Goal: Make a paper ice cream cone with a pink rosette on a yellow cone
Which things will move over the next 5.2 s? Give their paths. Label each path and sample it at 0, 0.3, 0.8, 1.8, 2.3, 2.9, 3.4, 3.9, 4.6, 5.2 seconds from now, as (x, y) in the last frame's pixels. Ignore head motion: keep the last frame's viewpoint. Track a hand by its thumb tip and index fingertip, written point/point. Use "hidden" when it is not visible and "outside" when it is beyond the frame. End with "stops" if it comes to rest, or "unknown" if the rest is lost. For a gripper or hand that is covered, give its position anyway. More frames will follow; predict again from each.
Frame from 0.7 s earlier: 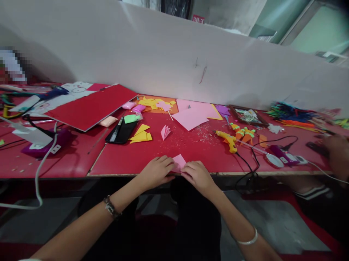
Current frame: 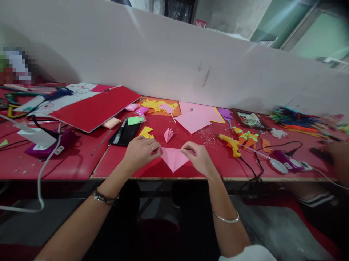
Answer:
pink origami paper: (174, 158) (175, 154) (174, 154) (172, 136) (172, 144) (165, 140) (168, 133) (166, 132) (168, 139) (171, 137)
left hand: (157, 147)/(156, 150) (156, 133)/(159, 136) (173, 145)/(168, 147) (161, 136)/(161, 141) (177, 161)/(170, 131) (156, 137)/(159, 136) (157, 131)/(164, 134) (165, 138)/(164, 139) (166, 141)/(167, 142) (168, 144)/(169, 144)
right hand: (182, 149)/(183, 153) (186, 146)/(185, 150) (178, 144)/(175, 146) (178, 140)/(174, 140) (175, 146)/(180, 151) (183, 141)/(182, 131) (180, 140)/(178, 146) (177, 140)/(178, 136) (172, 145)/(169, 149) (172, 144)/(170, 144)

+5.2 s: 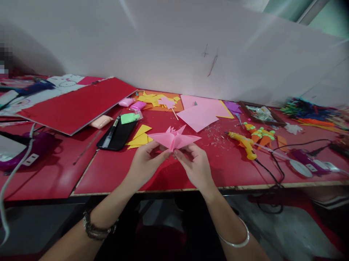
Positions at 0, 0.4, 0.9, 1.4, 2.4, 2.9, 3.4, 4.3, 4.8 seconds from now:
pink origami paper: (174, 141) (176, 147) (170, 145) (168, 146) (174, 154) (180, 149) (175, 157) (174, 144) (174, 147)
left hand: (171, 151)/(172, 150) (177, 160)/(179, 150) (175, 153)/(178, 148) (174, 150)/(177, 148) (175, 154)/(167, 162) (169, 147)/(164, 162) (173, 154)/(167, 165) (165, 144)/(160, 164) (165, 146)/(161, 163)
right hand: (177, 151)/(174, 150) (176, 153)/(172, 149) (180, 149)/(184, 138) (183, 147)/(184, 148) (177, 151)/(179, 161) (184, 147)/(190, 158) (177, 154)/(176, 161) (177, 154)/(182, 170) (170, 166)/(178, 140)

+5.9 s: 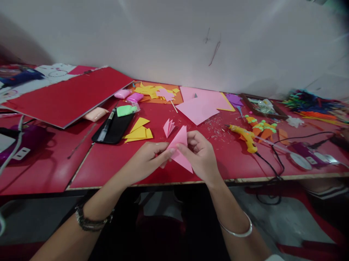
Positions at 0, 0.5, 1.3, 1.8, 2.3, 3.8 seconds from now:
pink origami paper: (181, 148) (178, 144) (179, 142) (179, 140) (182, 144) (169, 140)
left hand: (174, 151)/(165, 165) (172, 144)/(166, 160) (172, 150)/(176, 165) (177, 149)/(175, 161) (175, 154)/(171, 170) (172, 150)/(166, 168)
right hand: (179, 145)/(180, 141) (184, 142)/(183, 123) (179, 148)/(179, 152) (179, 143)/(185, 133) (177, 149)/(176, 152) (175, 149)/(176, 160)

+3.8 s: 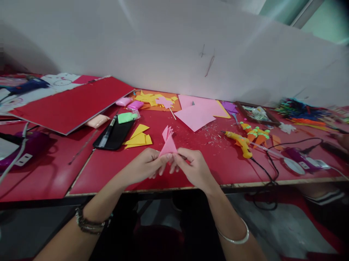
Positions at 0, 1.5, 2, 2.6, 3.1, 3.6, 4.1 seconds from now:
pink origami paper: (168, 146) (156, 127) (153, 126) (155, 129) (156, 129) (154, 123) (163, 112)
thin wooden stick: (172, 112) (172, 112) (169, 110) (169, 111) (170, 104) (197, 126) (187, 117)
left hand: (171, 156)/(165, 173) (156, 137)/(158, 146) (151, 135)/(153, 144) (152, 137)/(153, 145) (155, 136)/(153, 145) (151, 131)/(155, 138) (160, 119)/(155, 128)
right hand: (174, 154)/(175, 166) (175, 139)/(175, 142) (172, 119)/(170, 117) (174, 119)/(176, 117) (185, 106)/(183, 106) (249, 114)/(245, 114) (206, 111)/(204, 111)

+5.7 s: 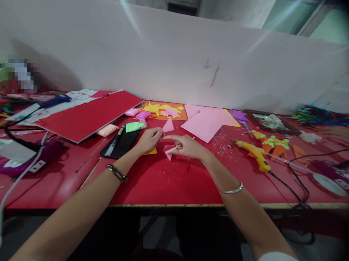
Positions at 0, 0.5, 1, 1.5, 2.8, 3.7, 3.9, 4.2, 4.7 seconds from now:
pink origami paper: (168, 125) (170, 127) (171, 131) (173, 132) (174, 134) (174, 135) (175, 136) stops
pleated pink paper petal: (168, 154) (170, 146) (175, 144) stops
thin wooden stick: (180, 146) (180, 146) (187, 135) (187, 135) (188, 139) hidden hidden hidden hidden
left hand: (162, 132)/(162, 139) (163, 133)/(164, 140) (165, 136)/(160, 142) (165, 136)/(163, 143) (168, 131)/(164, 142) (168, 130)/(165, 144) (172, 137)/(166, 147) (173, 138)/(167, 150) (170, 135)/(166, 149)
right hand: (170, 151)/(164, 140) (170, 146)/(168, 147) (177, 137)/(178, 129) (175, 133)/(179, 140) (175, 137)/(180, 140) (173, 138)/(173, 140) (173, 139)/(172, 143) (174, 144)/(173, 147) (172, 141)/(172, 147)

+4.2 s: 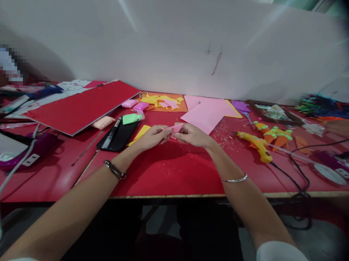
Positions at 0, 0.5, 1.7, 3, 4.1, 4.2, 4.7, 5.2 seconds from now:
pink origami paper: (176, 128) (175, 129) (176, 123) (167, 129) (169, 127) (173, 128) (170, 125) (170, 126)
thin wooden stick: hidden hidden hidden (191, 133) (192, 132) (193, 132) (198, 128) (196, 129)
left hand: (172, 129)/(166, 141) (169, 126)/(165, 140) (171, 130)/(171, 124) (165, 124)/(158, 131) (168, 122)/(167, 132) (170, 127)/(169, 132) (168, 121)/(162, 133) (168, 121)/(166, 134)
right hand: (173, 135)/(172, 138) (171, 132)/(171, 138) (179, 124)/(180, 134) (174, 129)/(166, 124) (172, 127)/(168, 129) (174, 127)/(168, 131) (172, 128)/(174, 127) (173, 128)/(175, 129)

